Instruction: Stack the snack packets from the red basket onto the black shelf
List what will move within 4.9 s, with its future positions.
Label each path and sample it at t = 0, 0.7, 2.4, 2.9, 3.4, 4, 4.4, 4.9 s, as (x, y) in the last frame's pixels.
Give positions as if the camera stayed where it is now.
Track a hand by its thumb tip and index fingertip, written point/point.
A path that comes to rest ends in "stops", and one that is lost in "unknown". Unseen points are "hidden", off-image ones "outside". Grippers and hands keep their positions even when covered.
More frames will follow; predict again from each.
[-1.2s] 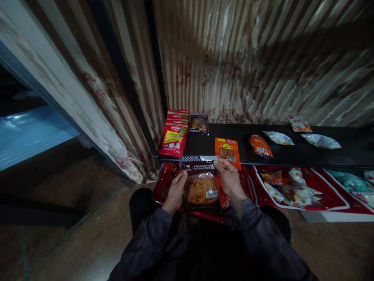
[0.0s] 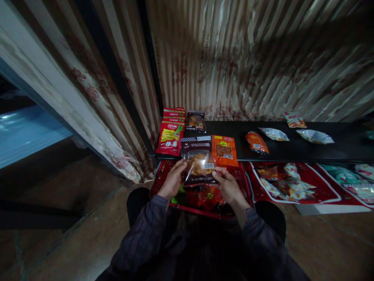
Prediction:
dark brown potato slice packet: (198, 161) (202, 159) (203, 172) (203, 174) (198, 176) (194, 168) (200, 163) (200, 162)
left hand: (188, 163)/(188, 160) (195, 177)/(192, 166) (190, 164)/(190, 168) (189, 163)/(188, 163) (181, 152)/(181, 157) (176, 145)/(176, 151) (192, 165)/(191, 166) (188, 163)/(188, 169)

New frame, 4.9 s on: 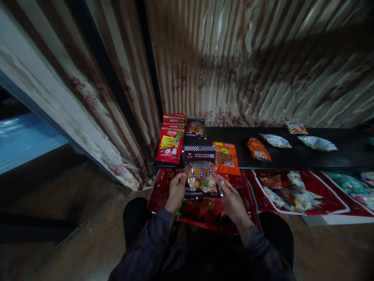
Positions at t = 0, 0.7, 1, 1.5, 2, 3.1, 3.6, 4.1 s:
dark brown potato slice packet: (201, 173) (199, 164) (202, 137) (195, 130) (193, 130) (193, 131) stops
left hand: (188, 173)/(189, 179) (186, 165)/(188, 173) (190, 141)/(191, 142) (193, 141)/(189, 133) (192, 143)/(191, 136) (196, 150)/(195, 142) (192, 196)/(196, 191) (184, 203)/(189, 198)
right hand: (220, 181)/(217, 176) (214, 162)/(211, 160) (209, 150)/(209, 149) (201, 140)/(202, 138) (201, 139)/(203, 136) (198, 143)/(194, 138) (199, 195)/(194, 189) (197, 206)/(194, 197)

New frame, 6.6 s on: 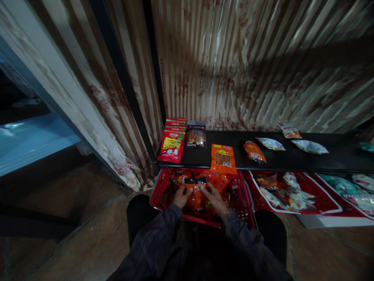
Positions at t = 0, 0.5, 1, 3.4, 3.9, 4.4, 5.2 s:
large orange spicy stick packet: (215, 182) (215, 182) (215, 182) (215, 182) (210, 191) (209, 192) (203, 194)
left hand: (193, 188)/(192, 187) (189, 182)/(189, 181) (187, 177)/(188, 178) (191, 187)/(193, 186) (196, 213)/(198, 209) unknown

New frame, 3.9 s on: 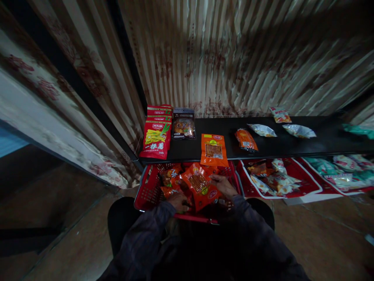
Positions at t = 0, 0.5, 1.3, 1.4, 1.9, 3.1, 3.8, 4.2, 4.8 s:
large orange spicy stick packet: (200, 186) (199, 189) (192, 194) (192, 194) (191, 188) (196, 213) (186, 178) stops
right hand: (208, 183)/(207, 181) (209, 185)/(210, 183) (204, 186)/(203, 182) (203, 189)/(202, 183) (208, 185)/(206, 181) (203, 179)/(202, 178) (200, 187)/(198, 184) (202, 183)/(202, 181) (200, 194)/(197, 183)

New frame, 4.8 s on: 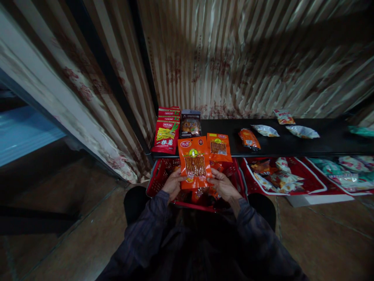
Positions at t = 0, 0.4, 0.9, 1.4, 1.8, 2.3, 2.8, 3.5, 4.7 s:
large orange spicy stick packet: (195, 163) (194, 168) (192, 171) (195, 177) (196, 177) (193, 171) (193, 165) (193, 165) (200, 167)
left hand: (189, 179)/(190, 168) (184, 161)/(183, 161) (183, 160)/(183, 164) (186, 164)/(186, 167) (186, 164)/(186, 166) (182, 158)/(181, 162) (183, 159)/(182, 157) (187, 166)/(186, 163) (187, 162)/(187, 162)
right hand: (205, 180)/(203, 172) (205, 184)/(204, 175) (205, 182)/(204, 176) (209, 158)/(208, 160) (208, 157)/(208, 160) (207, 167)/(207, 167) (206, 176)/(206, 172) unknown

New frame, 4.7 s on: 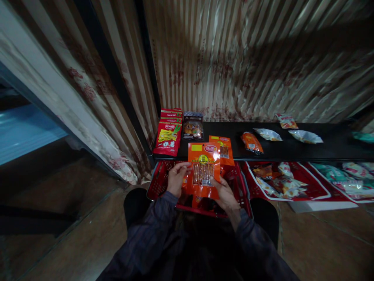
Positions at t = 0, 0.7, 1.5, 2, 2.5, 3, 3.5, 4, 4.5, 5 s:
large orange spicy stick packet: (203, 170) (198, 178) (197, 180) (193, 170) (194, 165) (194, 166) (195, 166) (195, 166) (194, 162) (189, 164)
left hand: (190, 165)/(189, 165) (185, 159)/(184, 161) (190, 176)/(191, 175) (185, 170)/(185, 167) (187, 173)/(188, 167) (188, 176)/(188, 168) (188, 176)/(189, 168) (189, 176)/(190, 168) (194, 166)/(191, 159) (178, 163)/(193, 164)
right hand: (210, 177)/(208, 175) (207, 183)/(207, 182) (209, 163)/(210, 164) (204, 174)/(204, 171) (204, 177)/(204, 175) (204, 178)/(204, 175) (205, 178)/(205, 175) (205, 178)/(205, 175) (196, 182)/(194, 171) (185, 191)/(183, 177)

